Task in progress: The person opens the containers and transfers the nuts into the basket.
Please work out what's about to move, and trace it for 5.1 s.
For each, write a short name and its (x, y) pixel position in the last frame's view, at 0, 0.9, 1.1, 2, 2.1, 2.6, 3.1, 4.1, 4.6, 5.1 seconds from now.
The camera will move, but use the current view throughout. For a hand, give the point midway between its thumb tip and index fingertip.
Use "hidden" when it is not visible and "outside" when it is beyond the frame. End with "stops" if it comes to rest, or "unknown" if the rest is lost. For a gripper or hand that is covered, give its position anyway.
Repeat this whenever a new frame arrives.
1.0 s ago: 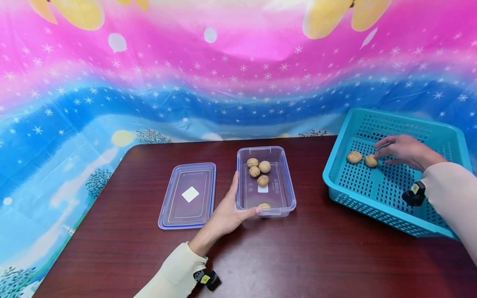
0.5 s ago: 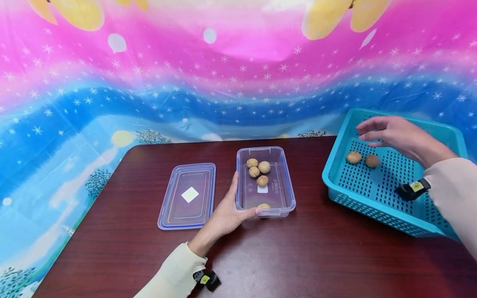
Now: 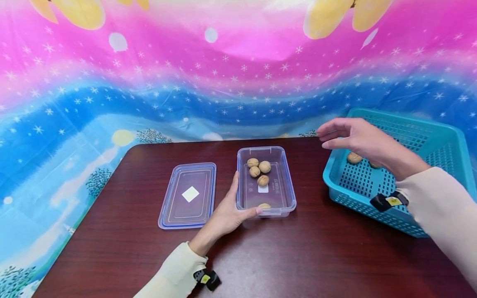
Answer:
walnut: (264, 208) (264, 208) (264, 208) (264, 208) (264, 208) (261, 207) (256, 207) (253, 200) (257, 187) (279, 167)
right hand: (322, 138) (280, 171) (275, 177) (263, 198) (263, 201) (263, 207) (260, 208) (256, 203) (258, 190) (277, 169)

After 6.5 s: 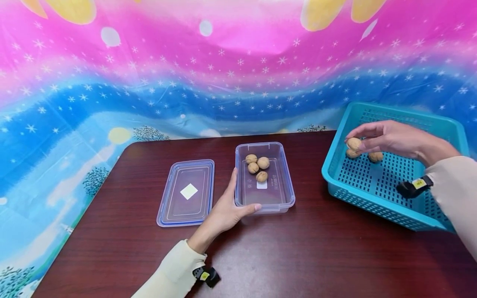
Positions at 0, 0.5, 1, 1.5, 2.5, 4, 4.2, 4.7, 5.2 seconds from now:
walnut: (355, 145) (354, 154) (351, 160) (350, 163) (348, 164) stops
right hand: (357, 143) (356, 153) (352, 160) (351, 162) (351, 160) (343, 140) (336, 140) (315, 144) (292, 156)

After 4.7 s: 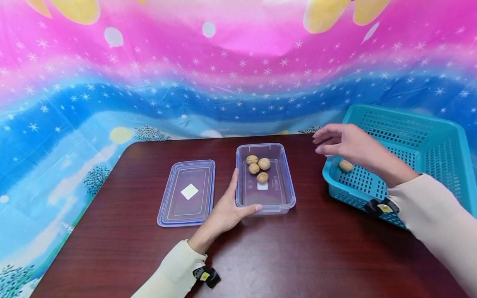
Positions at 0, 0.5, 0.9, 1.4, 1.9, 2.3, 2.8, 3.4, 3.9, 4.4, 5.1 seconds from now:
walnut: (262, 177) (262, 177) (262, 177) (262, 177) (262, 177) (262, 177) (261, 179) (258, 182) (255, 184) (253, 184) (273, 162)
right hand: (316, 145) (293, 157) (284, 162) (270, 166) (263, 168) (260, 172) (259, 177) (259, 180) (256, 184) (255, 184) (273, 163)

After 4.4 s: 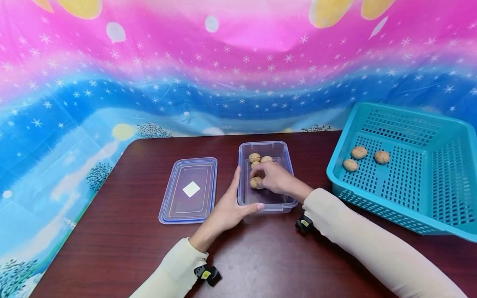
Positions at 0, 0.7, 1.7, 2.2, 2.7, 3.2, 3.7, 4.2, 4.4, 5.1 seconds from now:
walnut: (256, 182) (276, 161) (357, 145) (364, 155) (366, 162) (366, 165) stops
right hand: (257, 183) (276, 161) (357, 144) (366, 155) (368, 161) (370, 164) (370, 167) (372, 157) (374, 148) (348, 139)

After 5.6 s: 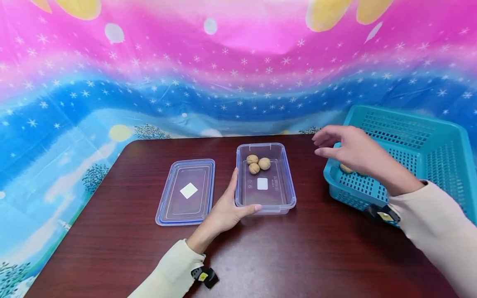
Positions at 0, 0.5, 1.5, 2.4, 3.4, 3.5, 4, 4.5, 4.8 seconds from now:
walnut: (264, 164) (264, 164) (264, 164) (262, 165) (260, 172) (260, 171) (261, 168) (268, 158) (286, 143)
right hand: (316, 146) (287, 151) (263, 158) (262, 161) (261, 172) (261, 171) (263, 167) (270, 158) (285, 142)

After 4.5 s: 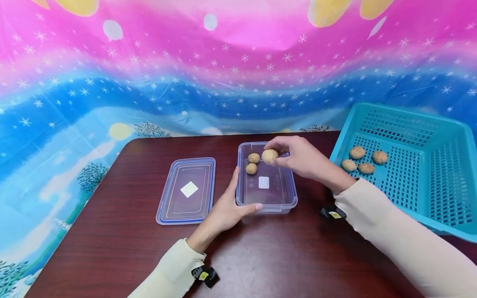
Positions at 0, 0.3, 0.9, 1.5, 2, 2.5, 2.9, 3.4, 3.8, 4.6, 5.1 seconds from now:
walnut: (270, 156) (288, 141) (343, 127) (372, 134) (381, 150) (384, 161) (385, 167) (383, 171) stops
right hand: (271, 156) (286, 141) (345, 126) (373, 132) (379, 147) (384, 159) (387, 166) (387, 168) (386, 168) (386, 158) (374, 137)

